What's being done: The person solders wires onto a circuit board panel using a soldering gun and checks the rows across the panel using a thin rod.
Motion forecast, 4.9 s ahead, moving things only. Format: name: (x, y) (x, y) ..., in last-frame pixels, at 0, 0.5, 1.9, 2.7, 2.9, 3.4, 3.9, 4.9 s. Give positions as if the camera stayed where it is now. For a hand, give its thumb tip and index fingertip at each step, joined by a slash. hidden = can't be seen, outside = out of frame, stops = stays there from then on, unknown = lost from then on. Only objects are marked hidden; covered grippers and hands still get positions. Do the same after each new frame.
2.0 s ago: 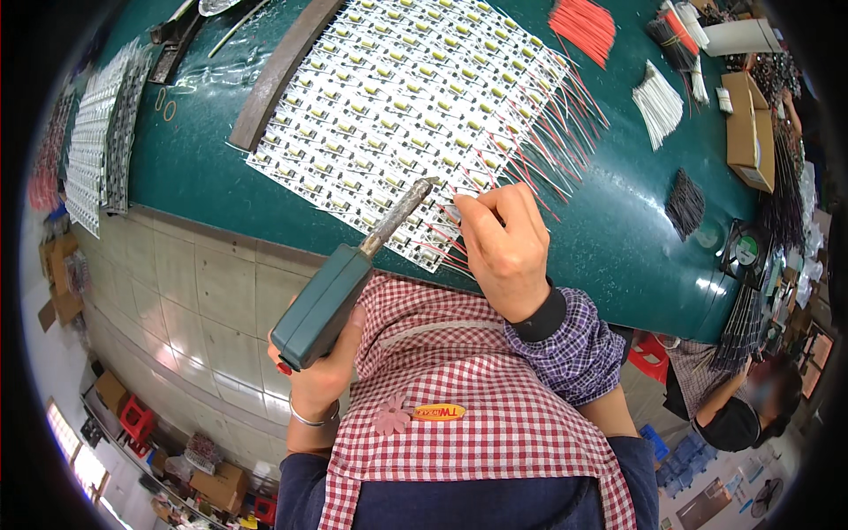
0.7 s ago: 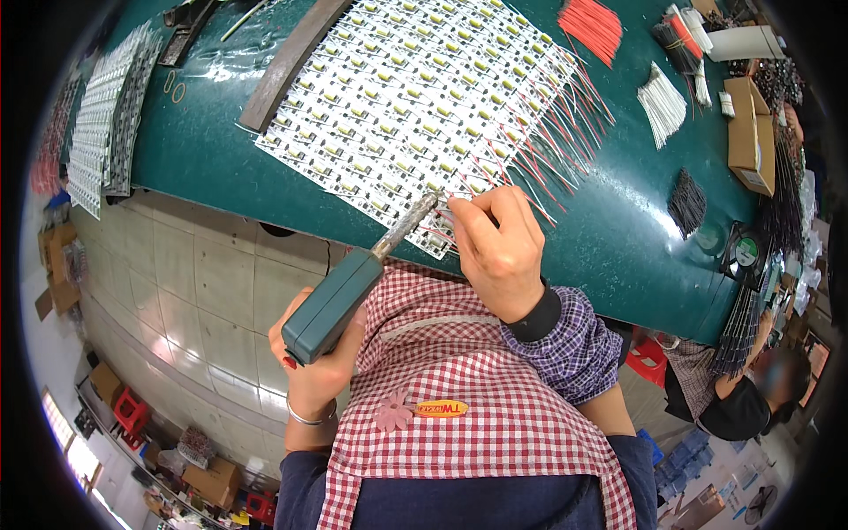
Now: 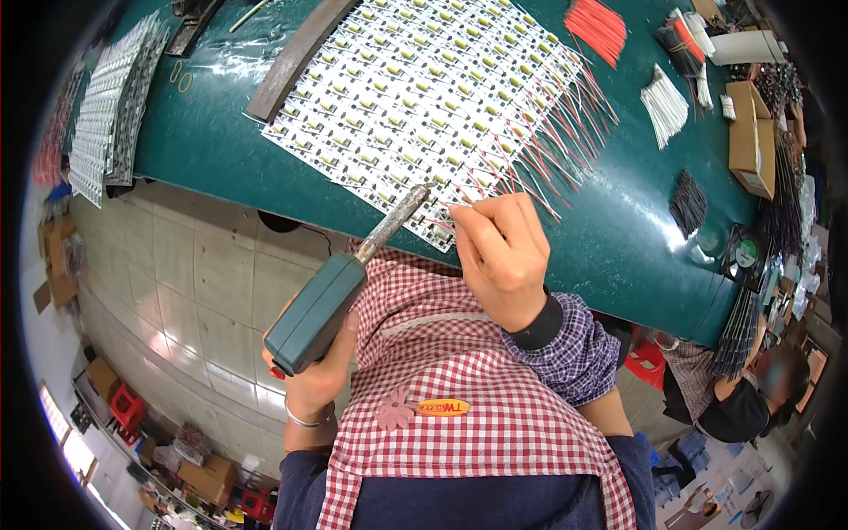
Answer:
green soldering gun: (327, 302) (339, 306) (331, 318) (323, 317) (322, 318) (330, 319) (338, 315) (326, 320)
left hand: (349, 318)/(333, 300) (351, 323)/(338, 309) (344, 332)/(332, 318) stops
right hand: (461, 222)/(461, 211) (456, 228)/(454, 218) (449, 240)/(445, 230) (447, 245)/(438, 227) (447, 242)/(439, 228) (449, 237)/(448, 225) (452, 238)/(449, 227) (447, 230)/(451, 225)

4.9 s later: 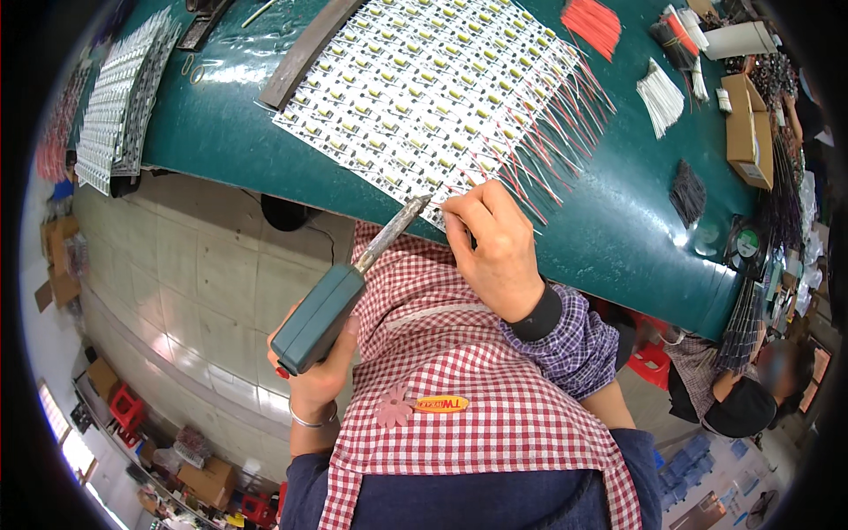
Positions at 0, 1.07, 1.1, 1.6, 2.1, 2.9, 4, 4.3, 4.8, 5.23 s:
green soldering gun: (330, 307) (318, 309) (316, 309) (330, 270) (322, 224) (347, 205) (339, 183) (338, 152) (408, 78) (452, 69)
small bunch of black wires: hidden hidden hidden hidden hidden (676, 198) (619, 152) (599, 120) (553, 62) (552, 68)
left hand: (349, 321)/(335, 306) (341, 323)/(325, 306) (340, 323)/(323, 305) (371, 292)/(345, 255) (361, 254)/(337, 219) (390, 240)/(365, 205) (376, 210)/(349, 167) (388, 186)/(356, 139) (441, 117)/(424, 64) (480, 96)/(466, 78)
right hand: (451, 216)/(455, 211) (451, 212)/(457, 211) (451, 212)/(457, 211) (452, 215)/(452, 207) (673, 207)/(684, 199) (681, 201)/(686, 201) (645, 157)/(648, 164) (649, 160)/(651, 166) (562, 67)/(561, 56) (567, 78)/(562, 61)

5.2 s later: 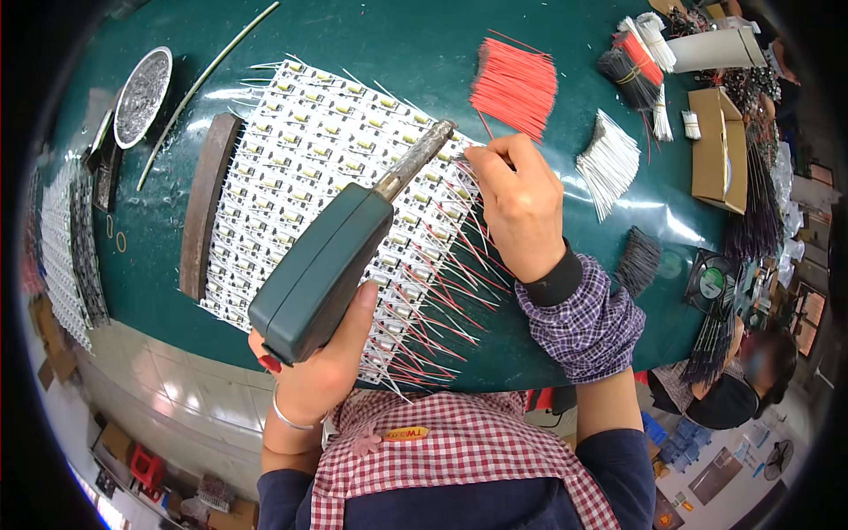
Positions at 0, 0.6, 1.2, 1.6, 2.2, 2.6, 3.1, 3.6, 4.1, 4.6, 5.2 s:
green soldering gun: (334, 257) (341, 250) (343, 251) (370, 252) (374, 257) (363, 262) (385, 260) (359, 270) (346, 280) (362, 286) (369, 290)
small bunch of black wires: (466, 167) (462, 168) (466, 167) (468, 173) (467, 176) (468, 176) (469, 179) (469, 182) (464, 190) (460, 199) (462, 201)
left hand: (368, 286)/(350, 265) (371, 281)/(352, 260) (370, 284)/(352, 268) (381, 280)/(374, 263) (382, 289)/(375, 282) (376, 295)/(367, 275) (384, 293)/(374, 280) (378, 302)/(367, 283) (375, 310)/(360, 296) (375, 314)/(367, 303) (375, 317)/(371, 312)
right hand: (486, 174)/(478, 157) (486, 176)/(471, 157) (485, 183)/(477, 161) (488, 186)/(478, 162) (489, 188)/(477, 162) (488, 188)/(478, 164) (489, 192)/(478, 164) (490, 193)/(481, 169) (483, 212)/(476, 184) (478, 215)/(471, 187) (480, 214)/(472, 190)

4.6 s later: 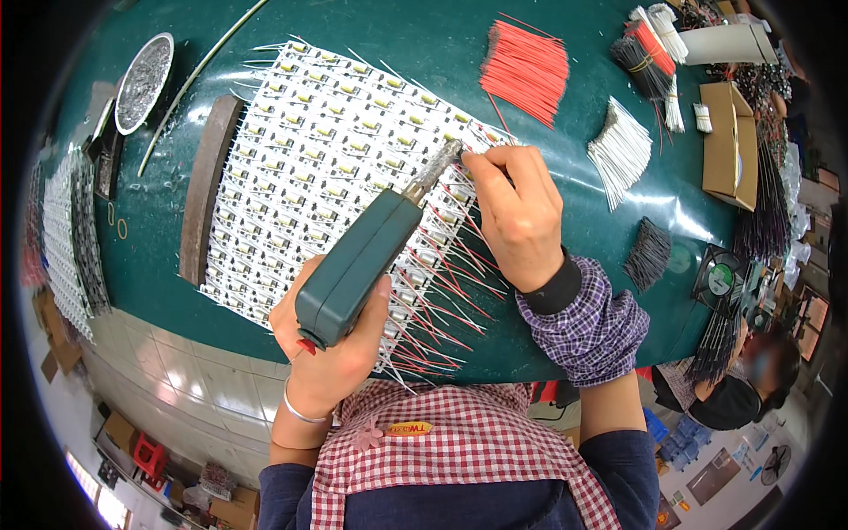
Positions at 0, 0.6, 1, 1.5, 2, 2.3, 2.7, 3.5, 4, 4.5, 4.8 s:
green soldering gun: (367, 254) (374, 258) (361, 263) (359, 273) (362, 273) (344, 284) (343, 291) (356, 289) (339, 297) (341, 310) (347, 308)
small bunch of black wires: (465, 168) (468, 170) (468, 170) (459, 184) (459, 184) (459, 186) (452, 195) (450, 196) (449, 196) (440, 213) (439, 212)
left hand: (380, 283)/(371, 271) (380, 286)/(376, 280) (379, 291)/(369, 276) (377, 301)/(366, 289) (375, 299)/(365, 291) (369, 307)/(358, 294) (369, 315)/(357, 305) (369, 314)/(358, 303) (366, 321)/(354, 313) (361, 330)/(348, 318) (360, 328)/(349, 320)
right hand: (484, 184)/(476, 156) (486, 183)/(478, 158) (483, 181)/(477, 156) (478, 199)/(470, 174) (479, 198)/(470, 173) (475, 195)/(469, 174) (472, 210)/(462, 188) unknown

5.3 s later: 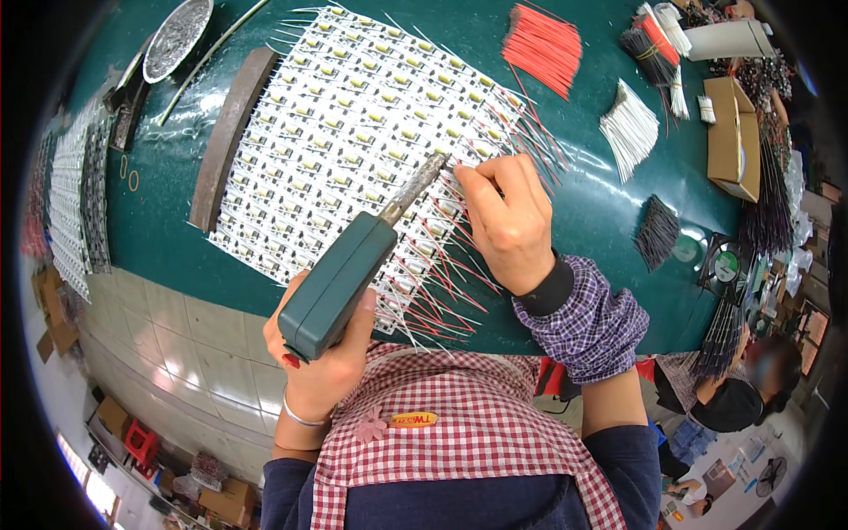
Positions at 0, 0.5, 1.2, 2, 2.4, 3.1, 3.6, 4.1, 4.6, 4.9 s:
green soldering gun: (348, 273) (340, 282) (353, 281) (338, 290) (353, 279) (348, 283) (352, 280) (348, 282) (330, 295) (335, 298)
small bunch of black wires: (456, 180) (449, 198) (446, 197) (447, 196) (446, 194) (446, 195) (446, 195) (445, 194) (442, 210) (438, 214)
left hand: (364, 294)/(354, 281) (358, 303)/(347, 287) (363, 306)/(353, 301) (356, 314)/(344, 300) (365, 305)/(356, 296) (361, 305)/(352, 299) (364, 303)/(355, 296) (362, 305)/(353, 298) (355, 317)/(348, 314) (356, 320)/(343, 314)
right hand: (473, 190)/(463, 170) (465, 204)/(454, 188) (463, 202)/(451, 189) (464, 198)/(455, 186) (463, 203)/(454, 186) (465, 206)/(454, 186) (465, 205)/(454, 186) (466, 203)/(455, 185) (466, 219)/(453, 200) (454, 217)/(445, 205)

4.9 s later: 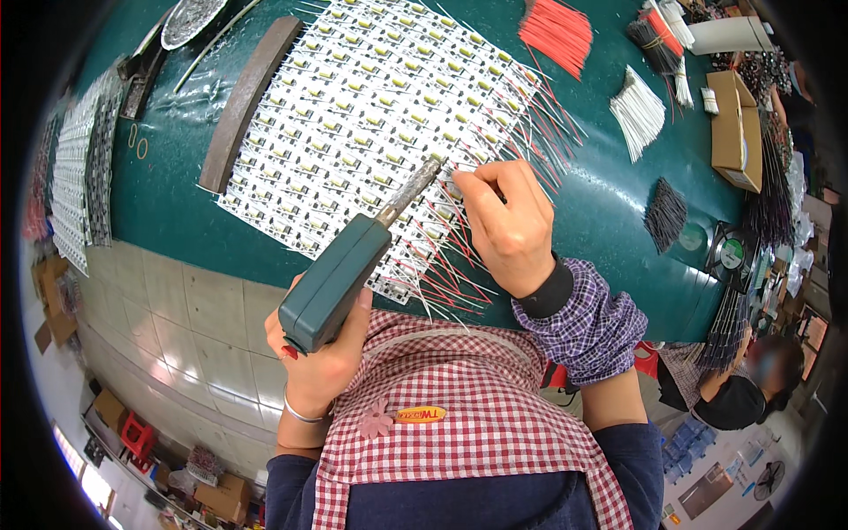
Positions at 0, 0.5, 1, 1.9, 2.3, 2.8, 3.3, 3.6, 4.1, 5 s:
green soldering gun: (346, 270) (353, 269) (340, 278) (340, 285) (330, 290) (343, 285) (328, 291) (322, 296) (326, 304) (320, 308)
small bunch of black wires: (454, 187) (452, 185) (452, 185) (442, 204) (443, 204) (442, 202) (442, 200) (443, 201) (438, 217) (439, 218)
left hand: (366, 295)/(353, 287) (365, 292)/(355, 284) (361, 298)/(348, 286) (357, 307)/(346, 300) (353, 308)/(339, 297) (360, 310)/(347, 302) (353, 311)/(340, 299) (353, 316)/(334, 302) (350, 323)/(336, 312) (350, 325)/(329, 308)
right hand: (471, 192)/(463, 176) (467, 192)/(459, 176) (469, 194)/(462, 178) (459, 210)/(450, 197) (459, 209)/(452, 197) (458, 204)/(449, 192) (457, 203)/(450, 192) (460, 207)/(454, 198) (452, 217)/(445, 209) (454, 222)/(448, 213)

